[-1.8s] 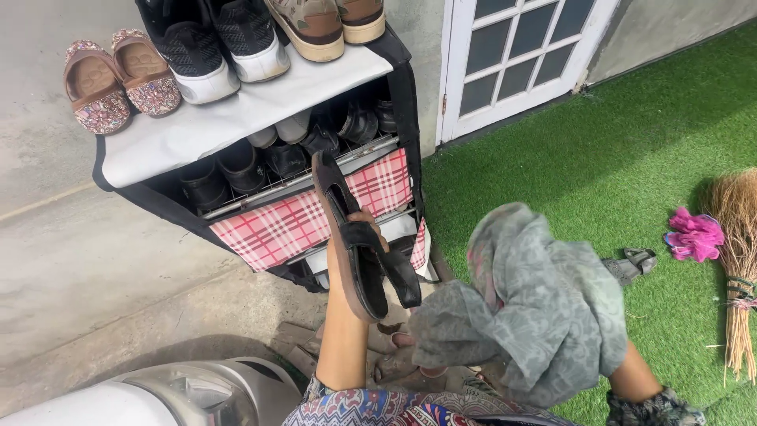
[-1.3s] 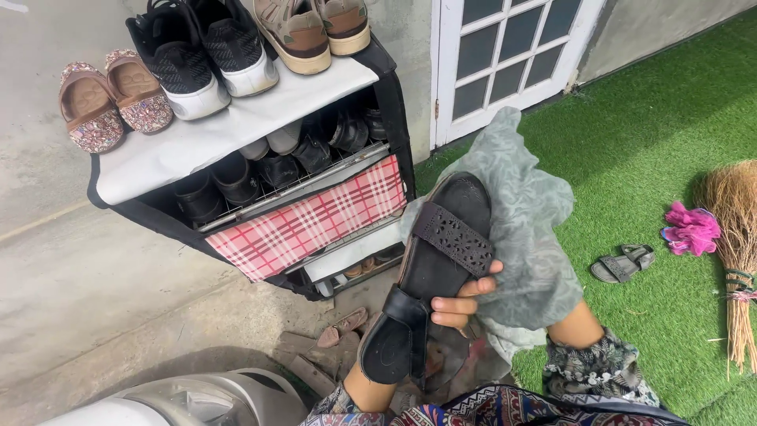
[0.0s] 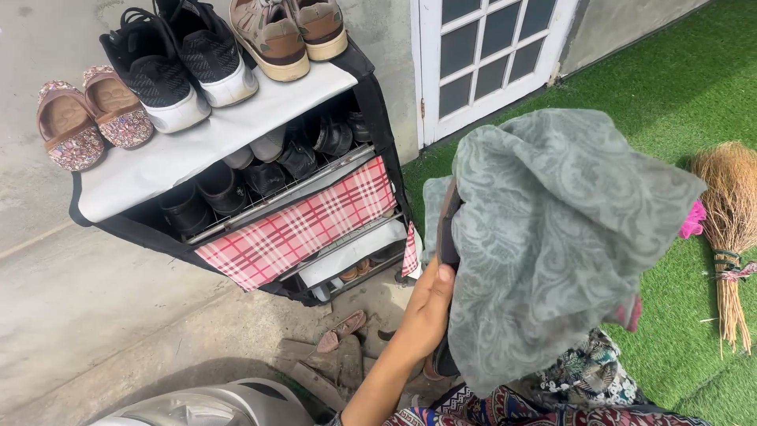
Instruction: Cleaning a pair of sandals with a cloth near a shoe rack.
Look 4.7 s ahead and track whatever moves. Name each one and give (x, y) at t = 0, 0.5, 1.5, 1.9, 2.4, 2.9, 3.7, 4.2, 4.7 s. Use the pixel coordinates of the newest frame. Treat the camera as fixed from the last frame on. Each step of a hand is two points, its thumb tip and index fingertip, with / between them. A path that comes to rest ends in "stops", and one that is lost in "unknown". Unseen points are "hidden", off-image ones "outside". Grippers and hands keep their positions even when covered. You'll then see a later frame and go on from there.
black sandal with cutout strap: (447, 254) (441, 270) (380, 209) (378, 200) (312, 212) (324, 216) (375, 237) (286, 226) (364, 228)
gray patterned cloth with pink patches: (556, 237) (529, 245) (478, 332) (485, 317) (507, 339) (479, 350) (452, 319) (458, 308) (441, 323)
left hand: (445, 266)/(465, 241) (416, 268)/(431, 249) (356, 242)/(405, 208) (346, 236)/(409, 197) (256, 221)/(328, 178) (271, 220)/(340, 183) (345, 282)/(386, 214) (244, 276)/(309, 195) (322, 244)/(386, 210)
right hand: (526, 289)/(523, 268) (524, 307)/(519, 283) (520, 337)/(507, 310) (519, 339)/(504, 312) (494, 335)/(473, 306) (491, 331)/(471, 311) (453, 267)/(451, 235) (487, 267)/(487, 242) (431, 274)/(431, 240)

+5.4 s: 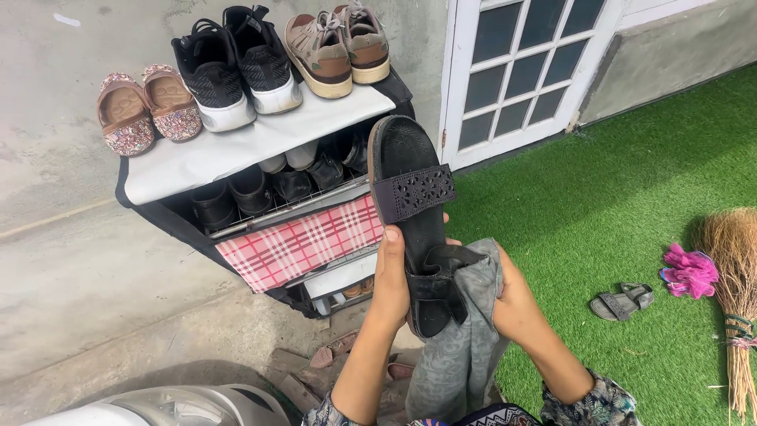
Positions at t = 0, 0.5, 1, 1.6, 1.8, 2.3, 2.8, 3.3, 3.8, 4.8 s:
black sandal with cutout strap: (419, 225) (400, 229) (383, 227) (421, 231) (420, 237) (457, 314) (423, 280) (424, 257) (358, 251) (388, 337)
gray patterned cloth with pink patches: (464, 337) (464, 347) (509, 320) (461, 293) (476, 312) (496, 253) (529, 275) (452, 321) (495, 304) (529, 323)
left hand: (387, 227)/(435, 215) (370, 247)/(415, 211) (361, 261)/(399, 217) (412, 256)/(416, 219) (400, 254)/(417, 224) (447, 287)/(455, 253) (381, 277)/(438, 263) (413, 277)/(418, 242) (322, 262)/(373, 231) (389, 339)/(389, 332)
right hand: (466, 276)/(465, 254) (468, 292)/(456, 273) (588, 277)/(564, 261) (457, 321)/(454, 282) (491, 303)/(493, 274) (476, 234)/(489, 185) (578, 233)/(556, 213) (440, 307)/(437, 284) (516, 286)/(530, 261) (574, 279)/(571, 281)

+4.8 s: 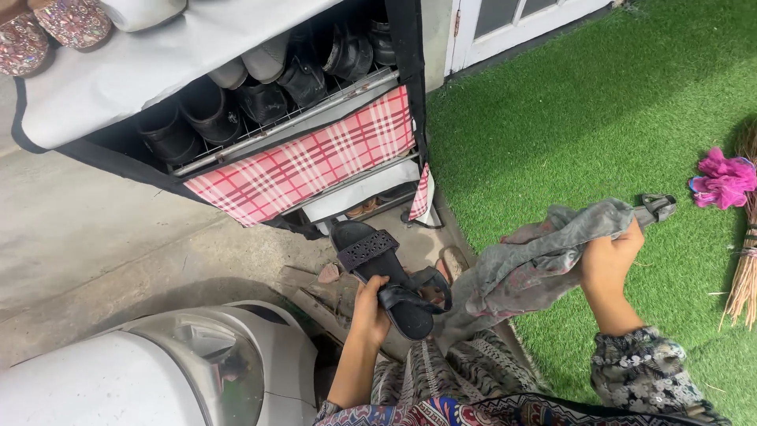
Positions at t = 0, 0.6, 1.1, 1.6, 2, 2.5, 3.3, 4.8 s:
black sandal with cutout strap: (383, 276) (454, 265) (477, 234) (506, 222) (506, 222) (506, 222) (506, 222) hidden
black sandal with cutout strap: (651, 212) (651, 212) (651, 212) (651, 216) (602, 206) (507, 203) (381, 184) (348, 172)
gray patterned cloth with pink patches: (538, 260) (583, 287) (569, 270) (596, 285) (561, 258) (554, 217) (469, 233) (462, 262)
left hand: (384, 277)/(385, 268) (448, 268)/(443, 259) (470, 238)/(464, 232) (465, 236)/(466, 232) (470, 241)/(468, 249) (503, 191)/(518, 193) (357, 190)/(392, 160) (312, 180)/(369, 143)
right hand: (598, 214)/(594, 216) (666, 256)/(694, 259) (611, 227)/(636, 217) (645, 224)/(670, 208) (597, 220)/(596, 222) (552, 214)/(551, 188) (468, 276)/(451, 244) (529, 208)/(512, 205)

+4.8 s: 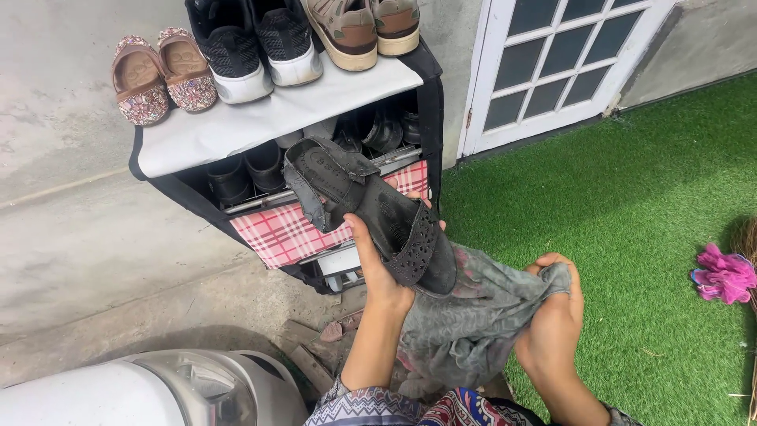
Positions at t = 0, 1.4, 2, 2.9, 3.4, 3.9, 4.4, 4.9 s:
black sandal with cutout strap: (376, 215) (436, 248) (375, 230) (424, 238) (428, 223) (421, 215) (363, 212) (373, 211)
gray patterned cloth with pink patches: (479, 317) (494, 304) (519, 292) (466, 336) (448, 348) (449, 242) (438, 336) (435, 282)
left hand: (344, 218)/(398, 191) (356, 242)/(408, 249) (327, 224)/(378, 197) (409, 232)/(434, 227) (393, 224)/(471, 227) (389, 226)/(455, 226) (322, 206)/(385, 198) (345, 210)/(398, 208)
right hand: (547, 267)/(530, 263) (538, 220)/(514, 225) (625, 229)/(564, 206) (479, 291)/(466, 267) (444, 299)/(432, 258) (437, 305)/(421, 252) (485, 301)/(480, 289) (455, 309)/(437, 262)

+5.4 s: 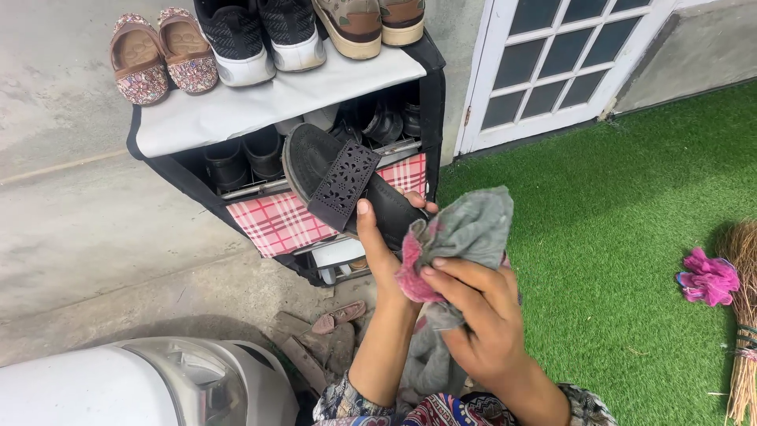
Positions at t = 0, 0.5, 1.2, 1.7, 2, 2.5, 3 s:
black sandal with cutout strap: (371, 204) (371, 216) (455, 225) (415, 247) (434, 277) (458, 293) (460, 302)
gray patterned cloth with pink patches: (455, 248) (475, 306) (434, 350) (433, 335) (501, 261) (498, 213) (542, 198)
left hand: (357, 205)/(406, 202) (328, 200)/(393, 206) (425, 241)/(446, 220) (360, 210)/(420, 194) (404, 228)/(445, 216) (434, 232)/(467, 225) (443, 243)/(475, 225)
right hand: (439, 305)/(432, 268) (535, 268)/(522, 260) (467, 275)/(453, 219) (454, 302)/(440, 279) (563, 193)/(569, 185) (498, 221)/(490, 205) (569, 167)/(575, 167)

